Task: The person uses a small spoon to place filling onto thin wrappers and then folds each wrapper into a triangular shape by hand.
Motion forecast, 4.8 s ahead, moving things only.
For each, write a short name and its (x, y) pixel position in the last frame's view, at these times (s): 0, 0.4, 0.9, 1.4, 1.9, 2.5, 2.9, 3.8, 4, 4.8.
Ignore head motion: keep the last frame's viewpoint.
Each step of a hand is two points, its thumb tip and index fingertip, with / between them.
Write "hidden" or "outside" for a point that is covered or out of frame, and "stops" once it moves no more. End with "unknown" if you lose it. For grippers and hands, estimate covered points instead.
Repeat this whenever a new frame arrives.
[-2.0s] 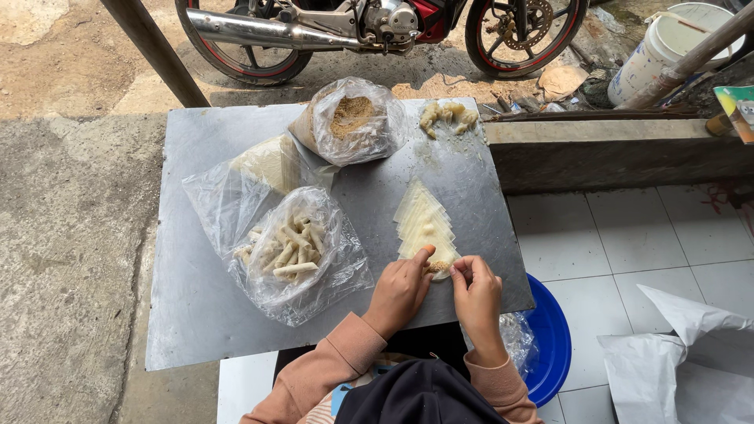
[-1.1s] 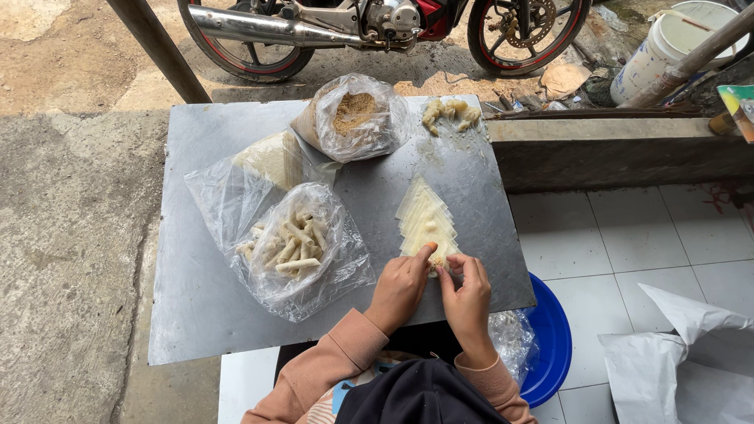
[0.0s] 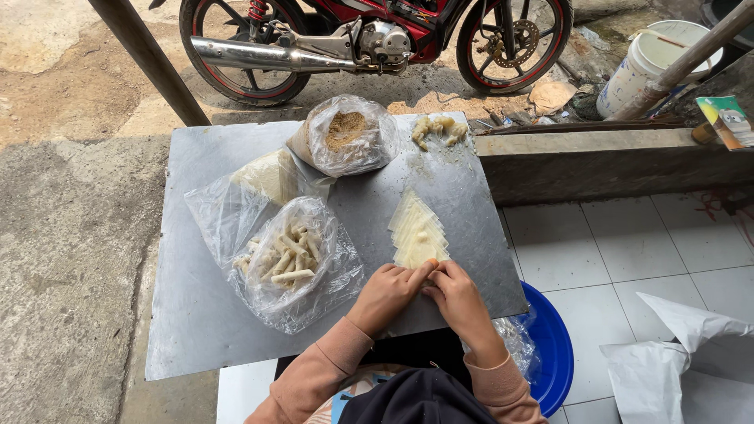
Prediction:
thin pale pastry wrapper: (424, 254) (421, 248) (416, 255) (421, 251) (424, 246) (421, 247) (420, 246) (422, 251) (421, 253) (420, 239)
left hand: (418, 284)/(432, 257) (416, 275)/(426, 248) (421, 270)/(407, 242) (418, 266)/(422, 242) (415, 264)/(424, 242) (416, 250)/(416, 227) (417, 251)/(408, 233) (417, 258)/(419, 240) (415, 253)/(417, 241) (414, 251)/(414, 230)
right hand: (425, 289)/(426, 276) (422, 273)/(423, 267) (419, 269)/(426, 263) (427, 269)/(426, 265) (427, 262)/(430, 257) (423, 252)/(429, 249) (426, 249)/(430, 247) (425, 258)/(427, 252) (426, 256)/(428, 253) (426, 241)/(435, 230)

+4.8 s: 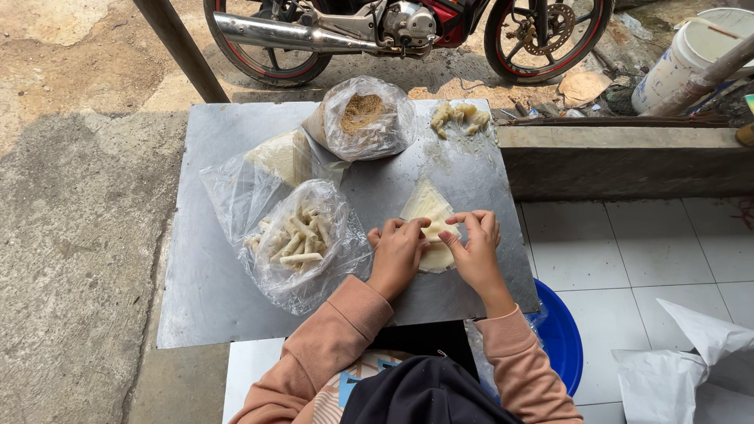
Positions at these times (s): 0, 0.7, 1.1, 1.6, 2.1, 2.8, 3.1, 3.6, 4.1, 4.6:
small clear plastic spoon: (443, 157) (399, 127) (376, 111) (373, 110) (390, 112) (458, 230) (452, 246) (459, 255) (449, 164) (440, 153)
thin pale pastry wrapper: (434, 232) (301, 240) hidden hidden hidden hidden hidden hidden hidden hidden
left hand: (426, 244)/(428, 222) (300, 249)/(285, 224) (276, 238)/(261, 221) (387, 283)/(381, 254) (422, 267)/(416, 238) (416, 261)/(408, 235) (418, 261)/(409, 234) (421, 258)/(410, 230) (421, 261)/(415, 231) (424, 260)/(419, 228)
right hand: (439, 234)/(450, 223) (406, 163)/(424, 138) (385, 104)/(384, 104) (379, 103)/(378, 103) (419, 98)/(411, 102) (498, 215)/(486, 217) (485, 236)/(477, 233) (499, 252)/(492, 248) (495, 164)/(484, 164) (430, 159)/(437, 151)

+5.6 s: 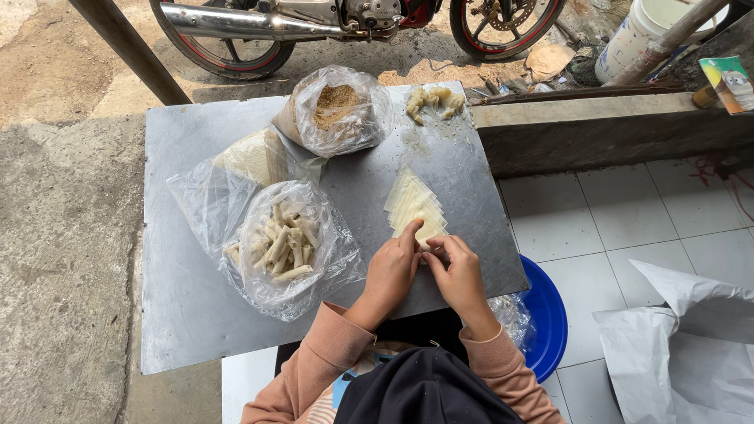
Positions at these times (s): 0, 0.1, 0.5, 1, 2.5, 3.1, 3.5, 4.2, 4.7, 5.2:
small clear plastic spoon: (422, 141) (422, 141) (422, 141) (422, 141) (422, 141) (422, 141) (422, 141) (422, 141) (422, 141) (365, 113)
thin pale pastry wrapper: (425, 233) (426, 233) (425, 235) (424, 231) (420, 229) (420, 233) (421, 236) (420, 230) (344, 222) hidden
left hand: (420, 256)/(418, 221) (420, 257)/(418, 221) (418, 267)/(421, 224) (416, 246)/(417, 220) (413, 239)/(409, 218) (414, 241)/(412, 221) (415, 244)/(415, 227) (413, 224)/(406, 194) (342, 236)/(329, 211) (361, 263)/(350, 241)
right hand: (427, 252)/(431, 242) (428, 252)/(427, 241) (434, 255)/(425, 242) (425, 248)/(421, 243) (422, 239)/(427, 235) (424, 243)/(427, 237) (426, 244)/(427, 242) (439, 201)/(450, 196) (447, 212)/(450, 208) (372, 111)/(374, 108)

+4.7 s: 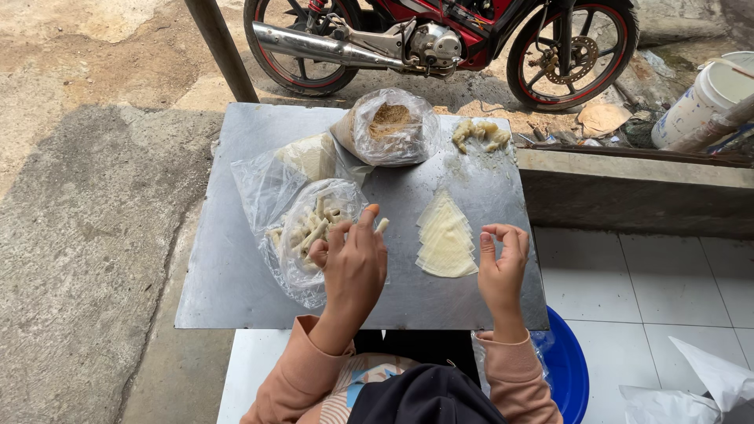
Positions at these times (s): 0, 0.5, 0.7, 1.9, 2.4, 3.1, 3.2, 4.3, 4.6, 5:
small clear plastic spoon: (463, 166) (415, 133) (411, 124) (470, 194) (467, 258) (489, 209) (467, 171) (463, 166) stops
left hand: (378, 236)/(371, 210) (391, 265)/(385, 242) (420, 267)/(414, 241) (431, 267)/(426, 239) (430, 265)/(424, 238) (432, 263)/(426, 236) (433, 264)/(426, 236) (448, 265)/(445, 230) (447, 266)/(445, 229) (445, 271)/(453, 243)
right hand: (481, 233)/(484, 230) (423, 131)/(425, 129) (419, 119)/(418, 120) (510, 184)/(499, 185) (500, 252)/(493, 249) (530, 214)/(520, 210) (508, 174)/(499, 171) (475, 270)/(480, 270) (454, 270)/(455, 261) (453, 278)/(450, 262)

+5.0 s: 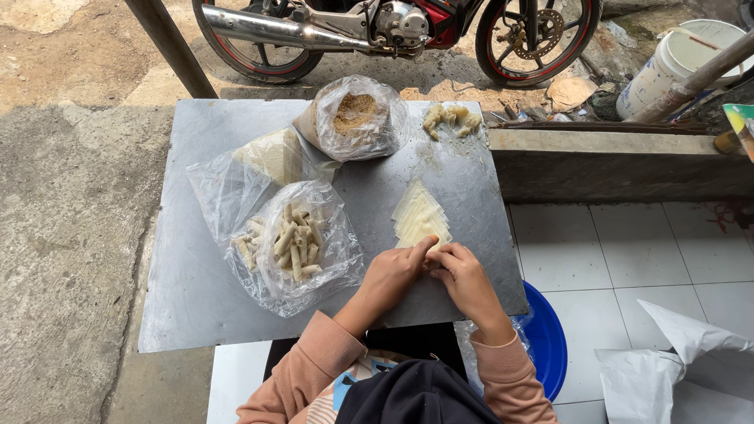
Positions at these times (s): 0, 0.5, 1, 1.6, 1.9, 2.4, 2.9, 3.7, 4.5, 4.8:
small clear plastic spoon: (437, 153) (437, 153) (437, 153) (437, 153) (437, 153) (437, 153) (437, 153) (437, 153) (357, 115) (360, 115)
thin pale pastry wrapper: (429, 240) (425, 238) (423, 238) (425, 236) (427, 239) (428, 245) (420, 248) (323, 232) hidden hidden
left hand: (424, 265)/(431, 236) (424, 250)/(420, 223) (420, 246)/(417, 225) (420, 242)/(414, 219) (419, 247)/(423, 223) (419, 248)/(423, 228) (416, 246)/(405, 215) (324, 240)/(316, 219) (293, 260)/(270, 237) (400, 271)/(397, 243)
right hand: (433, 271)/(429, 256) (430, 253)/(433, 246) (427, 250)/(432, 247) (429, 239)/(435, 233) (431, 245)/(432, 239) (432, 251)/(433, 248) (421, 239)/(437, 232) (428, 207)/(427, 206) (362, 100)/(357, 97) (380, 103)/(371, 107)

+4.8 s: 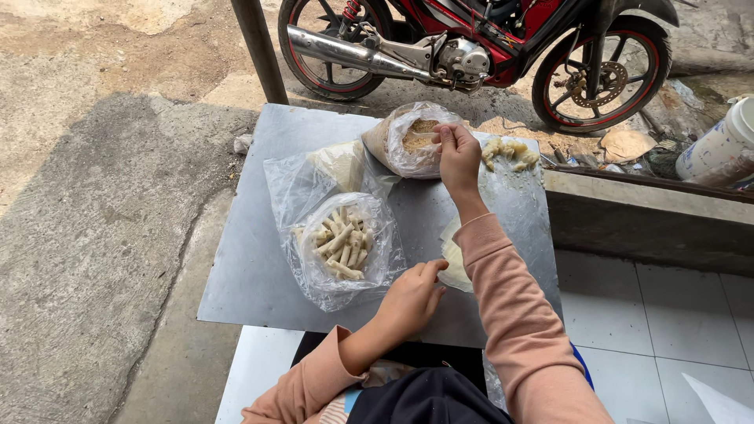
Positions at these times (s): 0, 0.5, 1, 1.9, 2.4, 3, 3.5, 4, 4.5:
small clear plastic spoon: (425, 135) (474, 153) (491, 262) (512, 214) (501, 178) stops
left hand: (444, 289)/(445, 261) (443, 272)/(442, 243) (444, 273)/(436, 238) (447, 269)/(445, 241) (451, 271)/(449, 239) (455, 268)/(449, 237) (456, 272)/(456, 237) (460, 277)/(461, 239) (452, 275)/(467, 254)
right hand: (445, 126)/(435, 129) (515, 156)/(501, 154) (521, 263)/(507, 261) (548, 225)/(533, 220) (476, 165)/(500, 142) (487, 282)/(493, 283) (464, 277)/(469, 264) (468, 281)/(465, 270) (461, 283)/(462, 272)

